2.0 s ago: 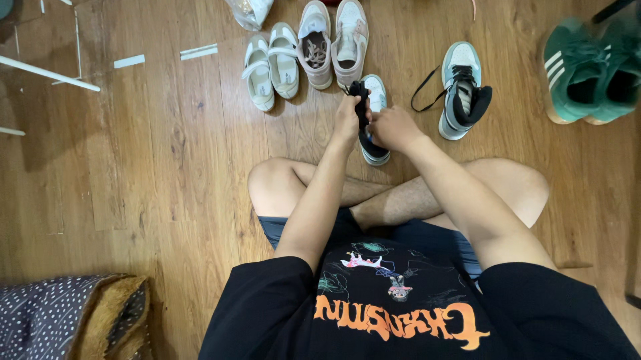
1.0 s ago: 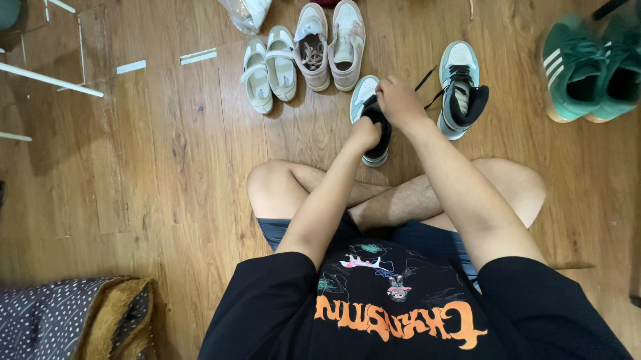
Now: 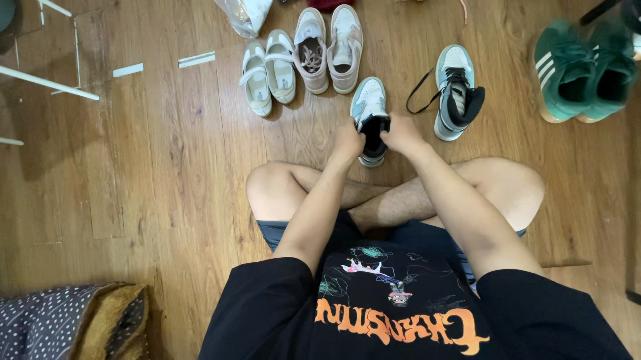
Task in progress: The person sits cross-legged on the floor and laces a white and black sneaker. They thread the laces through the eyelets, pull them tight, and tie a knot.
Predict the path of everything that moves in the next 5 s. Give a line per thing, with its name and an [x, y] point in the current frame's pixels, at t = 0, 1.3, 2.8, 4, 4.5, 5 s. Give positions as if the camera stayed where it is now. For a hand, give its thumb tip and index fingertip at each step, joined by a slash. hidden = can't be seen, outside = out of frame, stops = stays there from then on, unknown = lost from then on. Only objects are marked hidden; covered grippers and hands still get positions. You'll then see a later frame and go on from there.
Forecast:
white, blue and black high-top sneaker without laces: [371, 121] [383, 23] [378, 64] stops
white, blue and black high-top sneaker with black laces: [457, 93] [457, 93] [420, 95] [375, 115] stops
black shoelace: [448, 80] [448, 80] [429, 84] [374, 107] [376, 110] [376, 112]
left hand: [368, 139]/[361, 129] [379, 24]/[369, 6] [428, 106]/[431, 94] [374, 131]/[375, 120] [375, 134]/[372, 114] [361, 129]/[369, 122]
right hand: [375, 134]/[386, 118] [395, 28]/[401, 7] [444, 107]/[450, 94] [388, 136]/[394, 121] [391, 135]/[394, 123] [397, 127]/[392, 120]

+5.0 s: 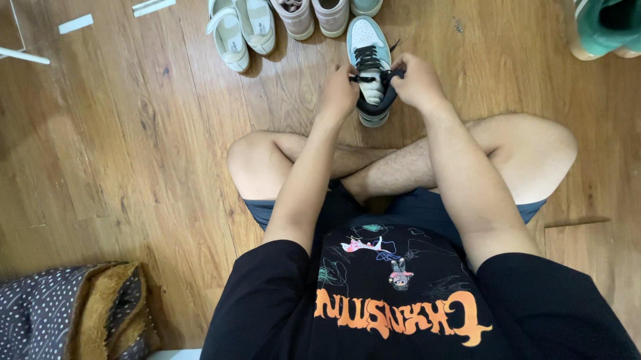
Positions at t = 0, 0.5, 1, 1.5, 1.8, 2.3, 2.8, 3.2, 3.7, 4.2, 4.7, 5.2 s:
black shoelace: [369, 63] [367, 55] [367, 54] [374, 64] [371, 64] [366, 54] [363, 54] [364, 51] [363, 55] [359, 56] [363, 56] [367, 52]
left hand: [351, 85]/[360, 76] [387, 77]/[380, 77] [383, 62]/[380, 71] [386, 63]/[375, 56] [391, 43]/[362, 51] [377, 23]/[362, 28] [386, 80]/[383, 78] [386, 79]/[386, 76] [384, 81]/[384, 79] [386, 71]/[378, 80] [376, 71]/[377, 79] [387, 73]/[387, 73]
right hand: [394, 81]/[387, 72] [383, 86]/[383, 68] [379, 92]/[380, 73] [384, 79]/[379, 81] [387, 80]/[378, 77] [388, 59]/[377, 77] [374, 73]/[372, 71] [370, 74]/[379, 76] [379, 71]/[377, 69] [363, 83]/[371, 64] [359, 72]/[369, 69] [379, 69]/[373, 71]

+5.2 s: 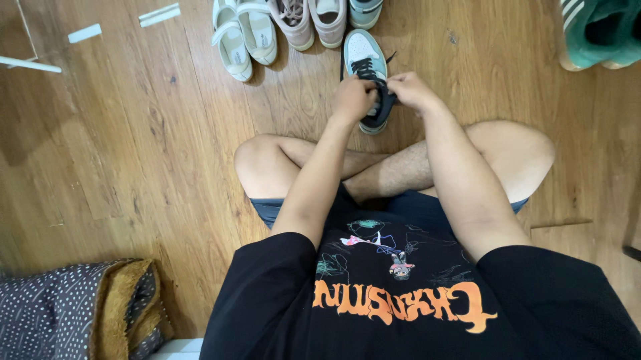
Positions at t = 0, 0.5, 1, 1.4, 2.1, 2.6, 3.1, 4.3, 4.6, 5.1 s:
black shoelace: [364, 69] [365, 68] [365, 71] [375, 78] [373, 75] [373, 69] [373, 67] [375, 68] [369, 76] [368, 66]
left hand: [382, 89]/[383, 88] [386, 94]/[386, 95] [374, 69]/[381, 68] [384, 86]/[375, 86] [367, 67]/[367, 71] [382, 97]/[376, 87] [387, 89]/[383, 90] [386, 89]/[384, 91] [355, 71]/[352, 75] [383, 85]/[380, 90]
right hand: [375, 86]/[369, 86] [374, 94]/[378, 83] [380, 86]/[377, 81] [375, 88]/[378, 83] [381, 88]/[385, 83] [380, 90]/[383, 81] stops

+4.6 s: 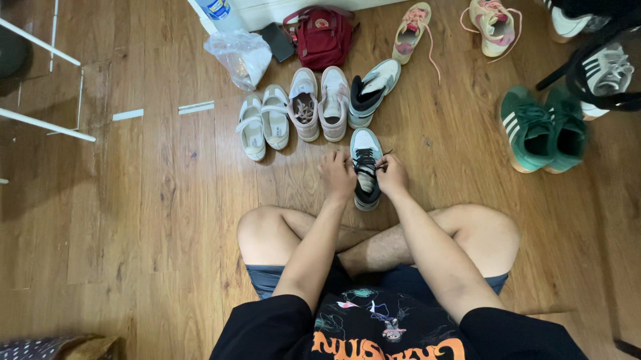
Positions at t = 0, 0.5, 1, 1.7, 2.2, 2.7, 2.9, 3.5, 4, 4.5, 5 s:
left hand: [355, 157]/[352, 160] [376, 170]/[374, 174] [356, 152]/[353, 161] [360, 171]/[360, 167] [358, 172]/[358, 171] [358, 173]/[358, 170] [358, 170]/[358, 168] [361, 172]/[356, 171] stops
right hand: [377, 170]/[375, 167] [376, 167]/[376, 165] [377, 169]/[376, 167] [352, 177]/[350, 174] [357, 174]/[361, 174] [361, 173]/[355, 161] [358, 176]/[359, 176] [360, 174]/[359, 168] [359, 173]/[363, 168] [358, 177]/[360, 174] [369, 166]/[374, 169]

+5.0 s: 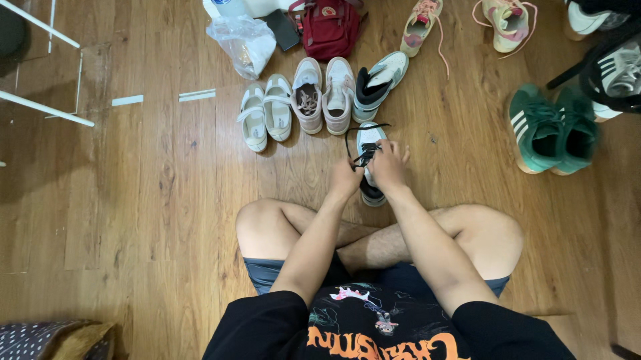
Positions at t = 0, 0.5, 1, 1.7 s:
right hand: [370, 161]/[375, 164] [366, 159]/[373, 147] [358, 170]/[362, 167] [386, 154]/[391, 142]

